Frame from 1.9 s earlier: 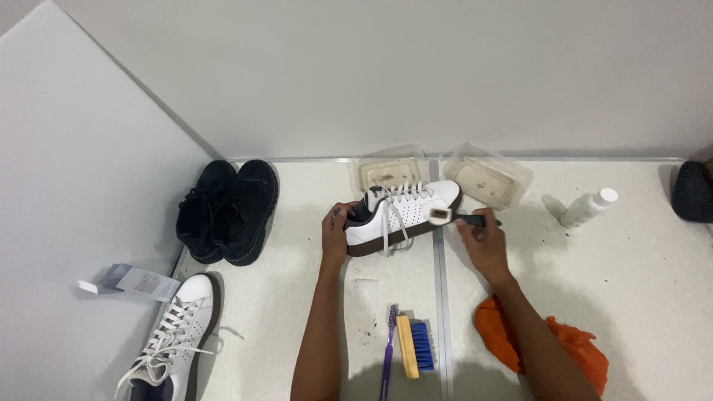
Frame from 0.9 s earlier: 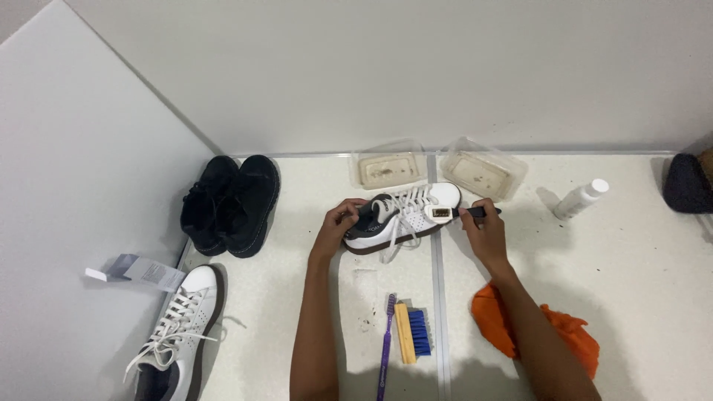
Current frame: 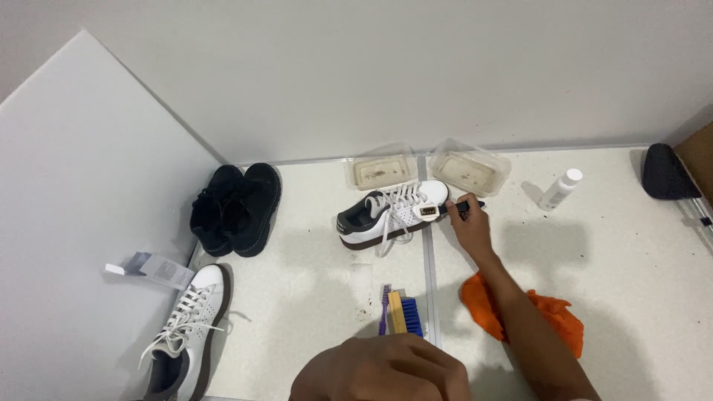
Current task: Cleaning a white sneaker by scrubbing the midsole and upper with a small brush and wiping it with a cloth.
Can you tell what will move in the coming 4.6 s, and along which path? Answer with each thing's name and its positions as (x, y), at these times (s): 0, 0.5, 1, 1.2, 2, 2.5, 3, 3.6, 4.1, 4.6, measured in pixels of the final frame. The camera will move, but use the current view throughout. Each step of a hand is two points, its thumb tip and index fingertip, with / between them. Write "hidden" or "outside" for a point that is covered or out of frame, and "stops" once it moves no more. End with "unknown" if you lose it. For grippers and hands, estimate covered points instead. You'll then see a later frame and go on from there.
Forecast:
white sneaker with brown sole: (393, 214) (393, 214) (396, 211) (395, 204) stops
right hand: (449, 202)/(455, 210) (450, 203)/(456, 210) (446, 206)/(452, 208) (441, 210)/(451, 208) (447, 203)/(457, 204) (444, 208)/(455, 209) (442, 213)/(454, 211) (438, 214)/(452, 210) (443, 206)/(457, 206) (439, 211)/(452, 209)

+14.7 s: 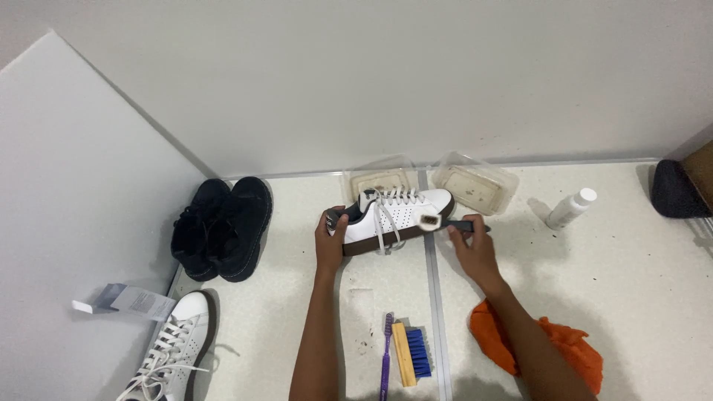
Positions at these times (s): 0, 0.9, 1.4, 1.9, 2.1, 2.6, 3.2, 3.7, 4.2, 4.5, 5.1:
small black-handled brush with white head: (450, 223) (445, 227) (453, 221) (442, 228) (454, 220) (443, 226) (440, 227) (445, 224) (446, 222) (445, 222) (434, 234)
right hand: (449, 228)/(457, 227) (445, 231)/(455, 229) (452, 226)/(459, 227) (445, 231)/(453, 230) (453, 225)/(461, 226) (446, 230)/(453, 228) (446, 231)/(451, 229) (448, 231)/(451, 228) (450, 229)/(452, 229) (450, 228)/(451, 228) (440, 235)/(443, 233)

